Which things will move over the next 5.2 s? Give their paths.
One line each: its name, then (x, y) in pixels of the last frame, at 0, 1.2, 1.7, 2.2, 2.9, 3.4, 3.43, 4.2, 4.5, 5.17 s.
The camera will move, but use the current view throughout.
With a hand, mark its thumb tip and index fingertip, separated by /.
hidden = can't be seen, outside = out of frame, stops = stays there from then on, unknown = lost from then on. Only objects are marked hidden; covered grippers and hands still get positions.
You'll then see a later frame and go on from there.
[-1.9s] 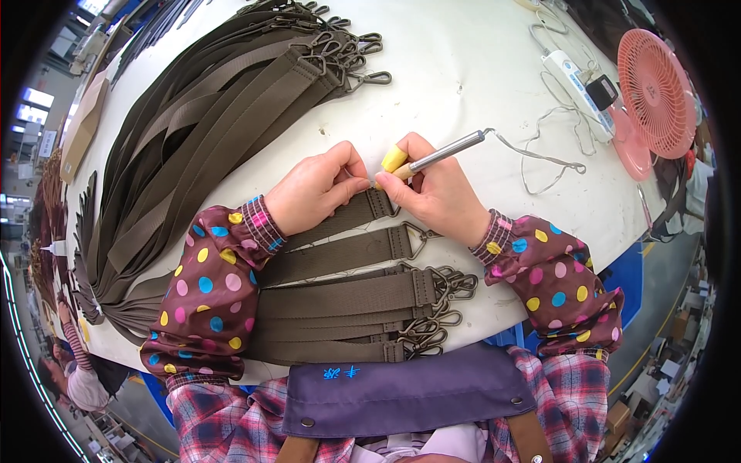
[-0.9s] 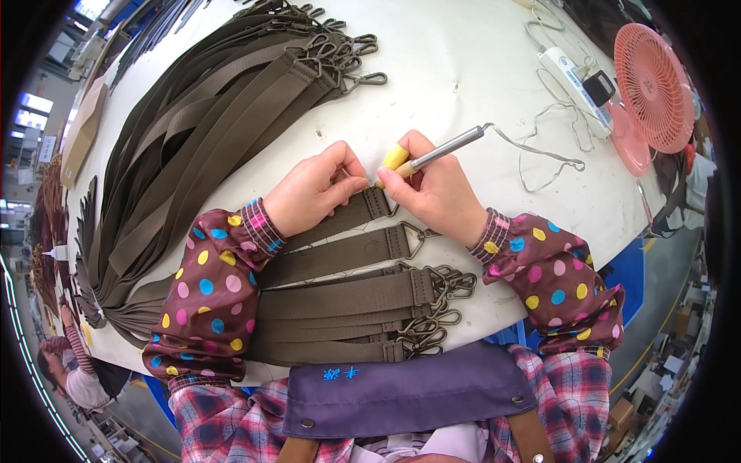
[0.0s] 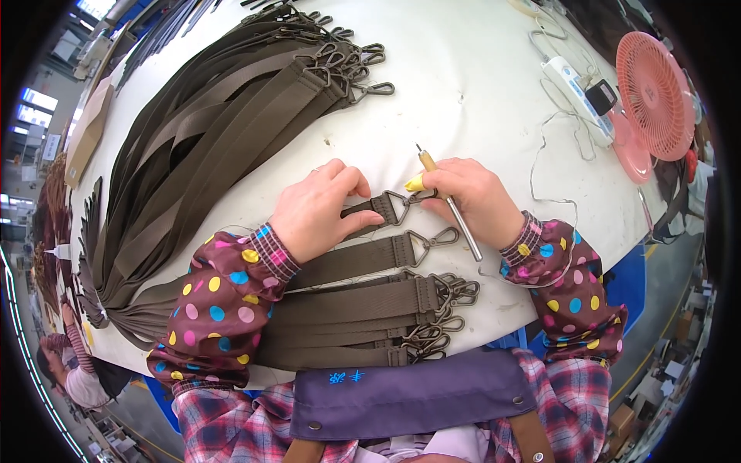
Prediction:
corded metal heat pen: (453, 206) (466, 233) (503, 188) (509, 175) (507, 178) (497, 193) (496, 194) (493, 186) (496, 182) (496, 195)
small bunch of olive straps with clasps: (336, 322) (255, 266) (246, 283) (98, 271) (98, 287) stops
large bundle of olive straps with clasps: (208, 139) (208, 139) (208, 139) (208, 139) (208, 139) (208, 139) (208, 139) (208, 139) (208, 139) (245, 127)
left hand: (369, 212)/(358, 188) (335, 267)/(349, 224) (320, 272)/(332, 245) (69, 275)/(48, 258) (182, 296)/(157, 281) (369, 262)/(362, 208) (357, 237)/(350, 190) (175, 368)/(172, 352) (141, 182)/(131, 165) (217, 74)/(220, 68)
right hand: (427, 198)/(421, 181) (429, 232)/(426, 222) (470, 170)/(467, 161) (477, 156)/(474, 151) (477, 161)/(473, 155) (465, 174)/(462, 168) (464, 174)/(461, 169) (467, 168)/(466, 154) (474, 171)/(474, 156) (476, 180)/(468, 164)

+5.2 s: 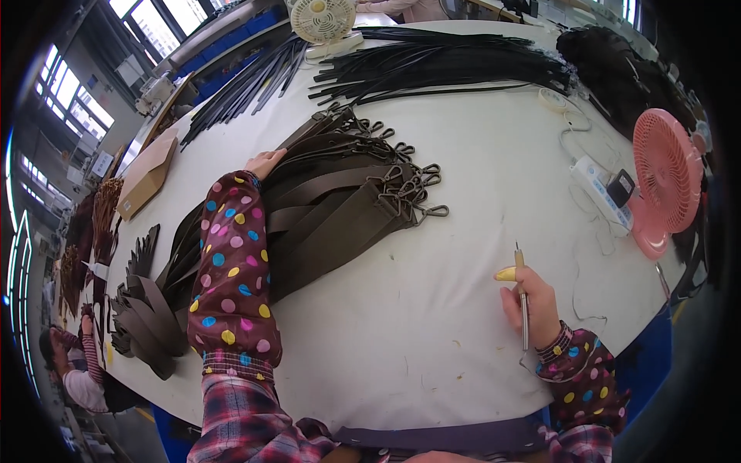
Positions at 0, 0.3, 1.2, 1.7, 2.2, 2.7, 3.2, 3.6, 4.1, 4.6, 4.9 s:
corded metal heat pen: (523, 301) (522, 294) (481, 316) (484, 259) (509, 295) (501, 307) (496, 303) (488, 307) (485, 314) (492, 315) (491, 336)
large bundle of olive straps with clasps: (301, 214) (308, 237) (324, 283) (283, 266) (267, 283) (272, 277) (273, 276) (288, 270) (308, 262) (330, 260) (333, 263)
left hand: (280, 161)/(281, 153) (305, 185)/(306, 176) (179, 322)/(177, 306) (163, 283)/(173, 273) (216, 356)/(193, 336) (204, 285)/(197, 281) (246, 314)/(238, 312) (371, 350)/(366, 316) (397, 310)/(398, 295) (413, 311)/(411, 293) (407, 357)/(419, 322)
right hand: (508, 288)/(502, 276) (502, 287)/(504, 272) (451, 333)/(456, 296) (443, 273)/(457, 231) (476, 292)/(484, 270) (475, 305)/(476, 283) (470, 306)/(469, 283) (463, 308)/(466, 285) (461, 308)/(465, 289) (464, 312)/(474, 292) (469, 335)/(474, 319)

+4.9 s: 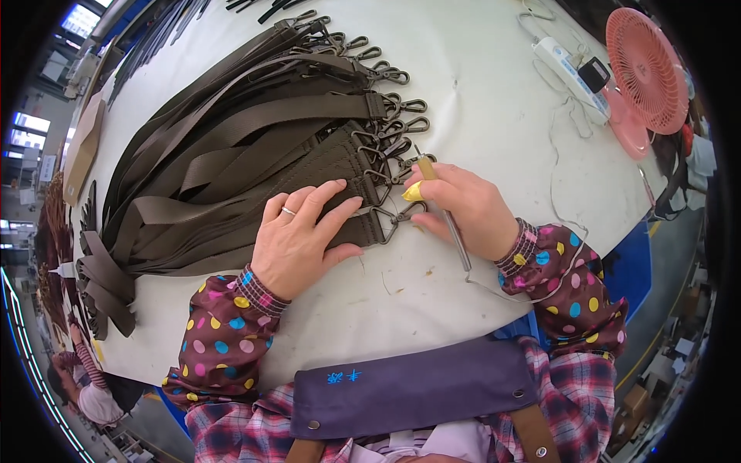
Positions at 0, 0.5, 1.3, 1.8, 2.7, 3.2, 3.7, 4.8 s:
corded metal heat pen: (446, 213) (431, 156) (460, 196) (439, 209) (442, 195) (444, 181) (440, 175) (427, 207)
large bundle of olive straps with clasps: (237, 150) (225, 150) (225, 151) (225, 151) (225, 151) (225, 151) (249, 128) (226, 154)
olive strap with metal clasp: (342, 235) (332, 195) (340, 216) (342, 223) (321, 243) (312, 247) (279, 245) (273, 278)
olive strap with metal clasp: hidden hidden (281, 199) (281, 199) (281, 199) (295, 208) (272, 218) (268, 243)
left hand: (352, 246)/(355, 202) (354, 186)/(351, 149) (374, 228)/(366, 196) (354, 190)/(345, 192) (341, 247)/(313, 222) (324, 242)/(300, 211) (124, 192)/(122, 190) (113, 243)/(100, 228)
right hand: (420, 212)/(421, 192) (408, 152)/(404, 132) (435, 181)/(426, 166) (408, 211)/(405, 179) (391, 204)/(396, 180) (416, 169)/(421, 154) (412, 170)/(420, 144) (398, 216)/(400, 188)

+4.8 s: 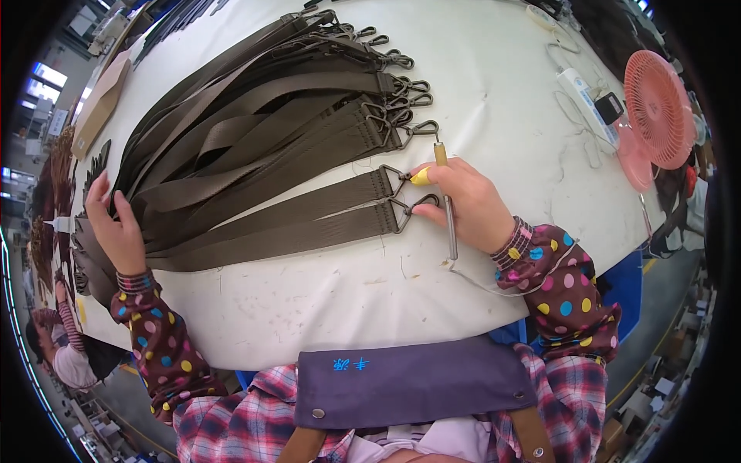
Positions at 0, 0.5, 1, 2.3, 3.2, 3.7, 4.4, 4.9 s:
corded metal heat pen: (447, 200) (463, 201) (472, 174) (466, 177) (461, 182) (458, 186) stops
olive strap with metal clasp: (301, 237) (301, 236) (312, 238) stops
left hand: (121, 193)/(112, 174) (389, 236)/(380, 210) (383, 219)/(375, 211) (375, 231)/(375, 204) (364, 262)/(362, 247) (380, 227)/(382, 210) (389, 218)/(386, 206) (387, 215)/(384, 204)
right hand: (418, 207)/(425, 179) (433, 190)/(429, 165) (409, 200)/(421, 202) (404, 200)/(423, 193) (400, 207)/(419, 198) (398, 212)/(417, 201) stops

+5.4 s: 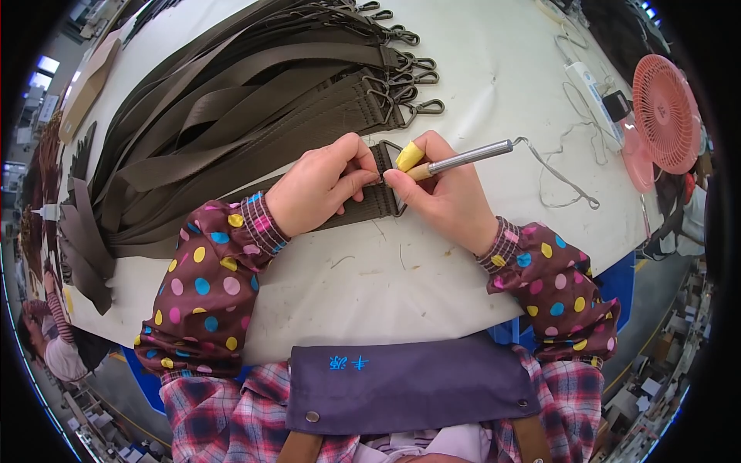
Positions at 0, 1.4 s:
left hand: (368, 175)/(365, 172) (366, 201)/(356, 191)
right hand: (389, 176)/(409, 167) (395, 190)/(412, 179)

